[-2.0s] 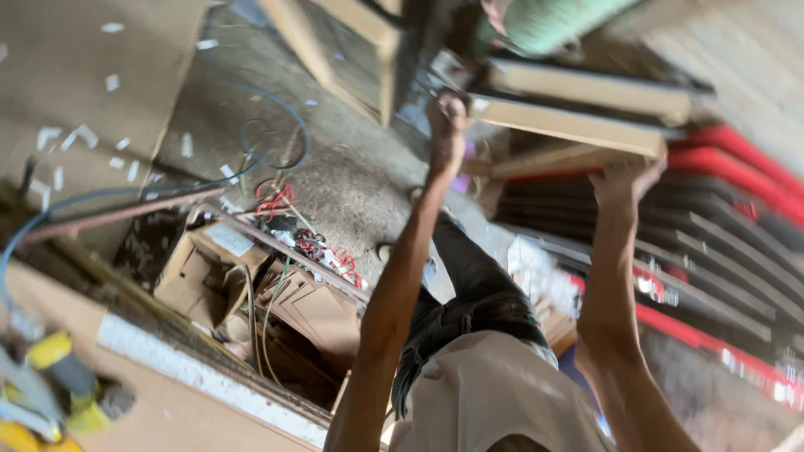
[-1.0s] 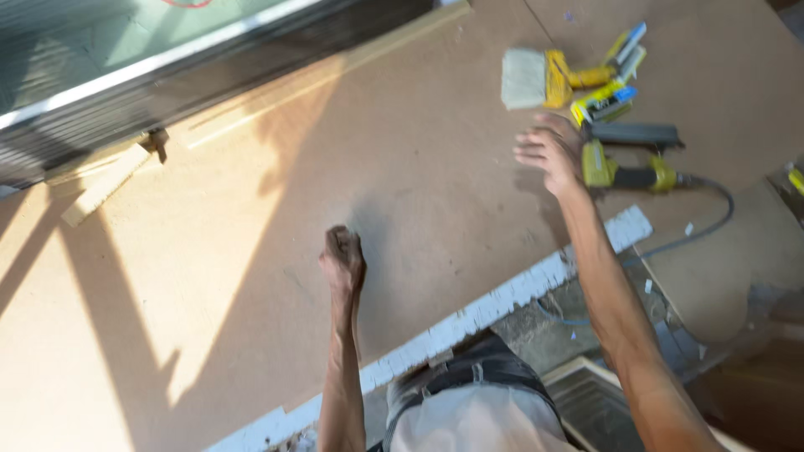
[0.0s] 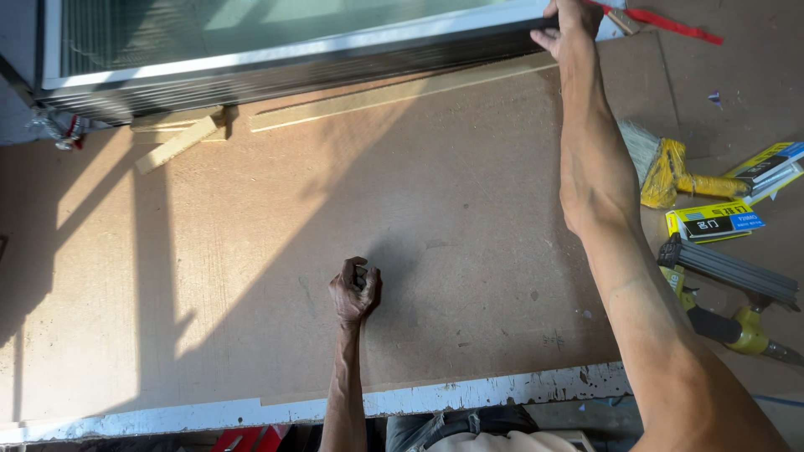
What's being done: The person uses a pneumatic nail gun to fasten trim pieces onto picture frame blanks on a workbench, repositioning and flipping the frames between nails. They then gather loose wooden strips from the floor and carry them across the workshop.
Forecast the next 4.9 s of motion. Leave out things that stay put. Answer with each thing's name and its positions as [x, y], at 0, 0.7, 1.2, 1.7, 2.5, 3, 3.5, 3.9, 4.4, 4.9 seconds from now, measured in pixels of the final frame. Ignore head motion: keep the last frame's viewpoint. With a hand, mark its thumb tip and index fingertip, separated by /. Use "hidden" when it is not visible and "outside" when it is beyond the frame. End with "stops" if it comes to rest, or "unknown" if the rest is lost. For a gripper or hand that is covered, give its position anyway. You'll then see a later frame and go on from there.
black glazed picture frame with white inner border: [301, 15] [386, 168] [365, 186] [332, 263] [371, 283] [361, 297] stops
yellow pneumatic nail gun: [716, 308] [716, 308] [716, 308] [716, 308] [716, 308] [716, 308] [733, 300] [697, 295] [724, 298] [695, 292]
long wooden trim strip: [402, 92] [402, 92] [402, 92] [402, 92] [402, 92] [425, 95] [408, 114] [325, 132] [337, 165] [321, 154]
left hand: [375, 268]/[365, 263] [198, 205]/[173, 201] [214, 150]/[197, 141] [145, 256]/[135, 259] [205, 243]/[195, 235] [389, 118]/[386, 97] [387, 107]/[388, 104] [293, 140]/[296, 141] [344, 158]/[338, 155] [326, 147]/[324, 151]
right hand: outside [580, 321]/[572, 302] [623, 345]/[612, 350] [593, 315]/[591, 314] [707, 350]/[705, 344] [769, 317]/[758, 309] [758, 296]/[776, 296] [699, 284]/[747, 281] [752, 278]/[770, 276] [681, 272]/[702, 262]

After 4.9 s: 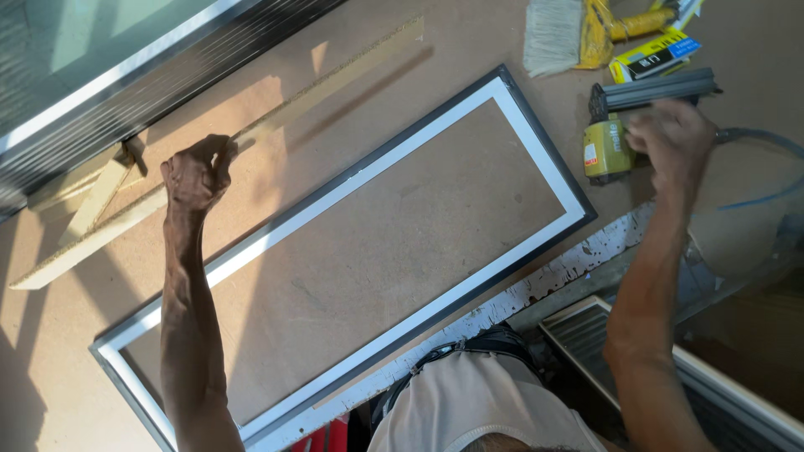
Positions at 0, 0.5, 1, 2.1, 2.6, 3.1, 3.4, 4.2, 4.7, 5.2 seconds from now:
yellow pneumatic nail gun: [641, 128] [649, 139] [649, 139] [649, 139] [649, 139] [651, 137] [636, 134] [535, 130] [535, 138] [487, 165]
long wooden trim strip: [232, 144] [268, 158] [308, 170] [355, 188] [379, 172] [357, 178] [340, 189] [319, 213] [323, 210] [316, 210]
left hand: [234, 135]/[235, 140] [256, 155]/[257, 154] [296, 165]/[291, 167] [335, 182]/[340, 182] [404, 135]/[413, 133] [414, 145]/[420, 131] [418, 146]/[422, 137] [430, 150]/[433, 136] [429, 148]/[433, 136] [416, 156]/[418, 144]
right hand: [623, 115]/[639, 97] [518, 85]/[519, 84] [598, 336]/[597, 336] [632, 260]/[632, 252] [701, 145]/[693, 145] [692, 123]/[693, 126] [669, 124]/[676, 125] [544, 139]/[551, 134] [546, 144]/[554, 143] [498, 179]/[505, 176]

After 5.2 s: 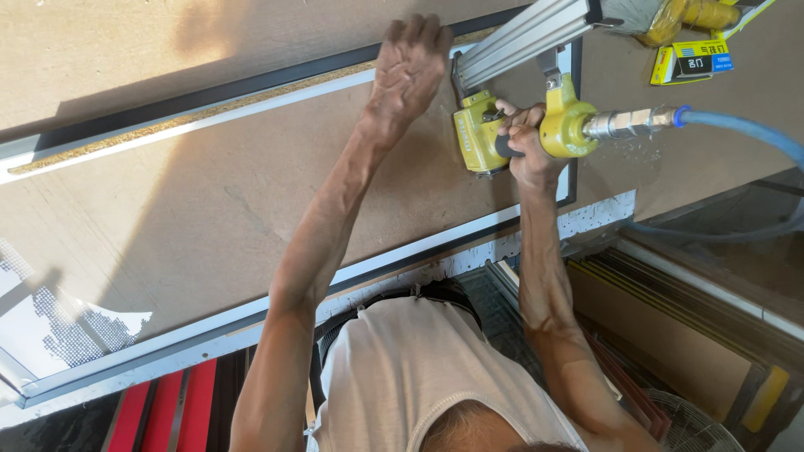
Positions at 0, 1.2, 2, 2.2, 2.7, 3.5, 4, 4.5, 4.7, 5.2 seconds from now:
black glazed picture frame with white inner border: [264, 211] [267, 206] [270, 210] [271, 202] [267, 205] [278, 198] stops
yellow pneumatic nail gun: [521, 113] [420, 141] [392, 149] [379, 149] [245, 179] [252, 190] [246, 185] [246, 172] [243, 168] [239, 174]
long wooden trim strip: [289, 90] [327, 63] [351, 64] [359, 53] [361, 55] [347, 53] stops
left hand: [424, 56]/[434, 42] [279, 80]/[286, 71] [279, 88]/[287, 71] [273, 77]/[282, 62] [146, 126]/[136, 99] [194, 124]/[178, 109] unknown
right hand: [517, 132]/[530, 132] [416, 158]/[421, 158] [389, 165]/[395, 160] [373, 170]/[377, 165] [242, 202]/[241, 202] [254, 210]/[257, 213] [239, 204]/[244, 213] [236, 190]/[240, 184] [239, 191]/[241, 176] [234, 194]/[233, 185]

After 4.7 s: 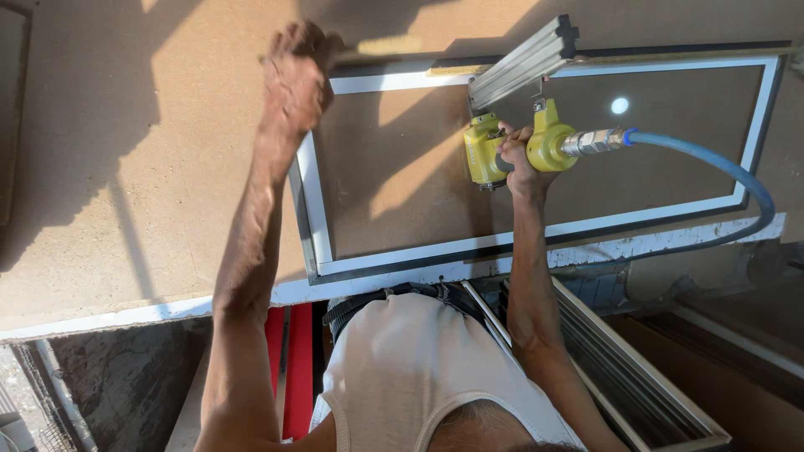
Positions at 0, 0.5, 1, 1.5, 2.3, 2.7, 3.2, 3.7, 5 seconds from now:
yellow pneumatic nail gun: [519, 129] [521, 131] [519, 125] [476, 135] [472, 150] [413, 144] [411, 142] [465, 175] [613, 150]
short wooden trim strip: [352, 50] [349, 77] [351, 75] [366, 78] [366, 86] [363, 84] [365, 82] [384, 47] [384, 47]
left hand: [317, 63]/[335, 42] [344, 105]/[354, 64] [349, 86]/[356, 54] [370, 105]/[375, 59] [376, 104]/[376, 70] [345, 91]/[351, 80] [345, 86]/[351, 70] [330, 83]/[332, 60] unknown
right hand: [510, 146]/[527, 132] [512, 146]/[524, 136] [508, 138]/[518, 131] [468, 152]/[471, 153] [464, 168]/[475, 155] [409, 165]/[411, 162] [408, 162]/[410, 160] [465, 198]/[472, 187] [626, 165]/[630, 159]

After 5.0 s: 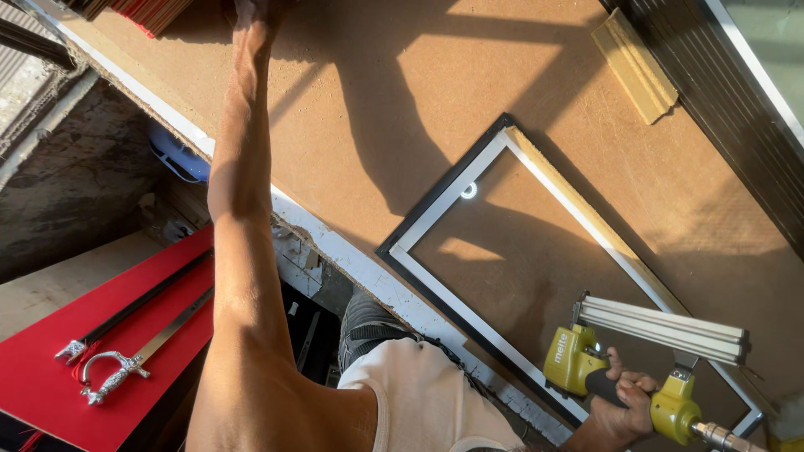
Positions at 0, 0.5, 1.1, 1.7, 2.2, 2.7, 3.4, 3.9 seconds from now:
yellow pneumatic nail gun: [628, 370] [633, 362] [651, 410] [648, 380] [627, 305] [569, 189] [566, 187] [563, 199]
medium wooden trim strip: hidden [284, 75] [398, 194] [434, 195] [441, 188] [453, 192] [451, 195] [448, 198]
right hand: [630, 389]/[637, 387] [632, 382]/[648, 378] [647, 432]/[665, 430] [645, 404]/[662, 400] [623, 326]/[635, 318] [568, 201]/[575, 198] [564, 205]/[571, 202] [559, 220]/[568, 209]

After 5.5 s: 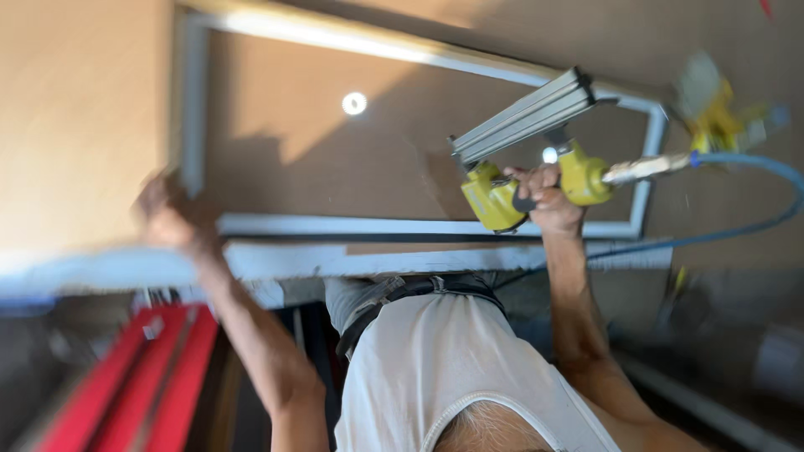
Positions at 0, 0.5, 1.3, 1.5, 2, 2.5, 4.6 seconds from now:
black glazed picture frame with white inner border: [421, 138] [403, 148] [432, 118] [398, 72] [381, 106] [397, 126] [419, 142]
yellow pneumatic nail gun: [534, 169] [724, 260] hidden hidden hidden hidden [694, 210]
long wooden trim strip: [490, 59] [543, 78] [530, 51] [454, 6] [451, 64] [465, 76] [391, 223]
short wooden trim strip: [258, 10] [232, 17] hidden hidden hidden outside [602, 228]
medium wooden trim strip: [173, 100] [118, 151] hidden hidden hidden [123, 101] [656, 158]
left hand: [184, 185]/[172, 174] [113, 174]/[111, 162] [392, 254]/[385, 244] [424, 256]/[416, 249] [422, 229]/[423, 227] [425, 232]/[423, 224] [480, 33]/[450, 29]
right hand: [543, 195]/[552, 186] [727, 273]/[722, 277] [500, 53]/[510, 19] [472, 50]/[485, 21] [456, 77]/[475, 44] [464, 79]/[473, 59] [452, 242]/[445, 241]

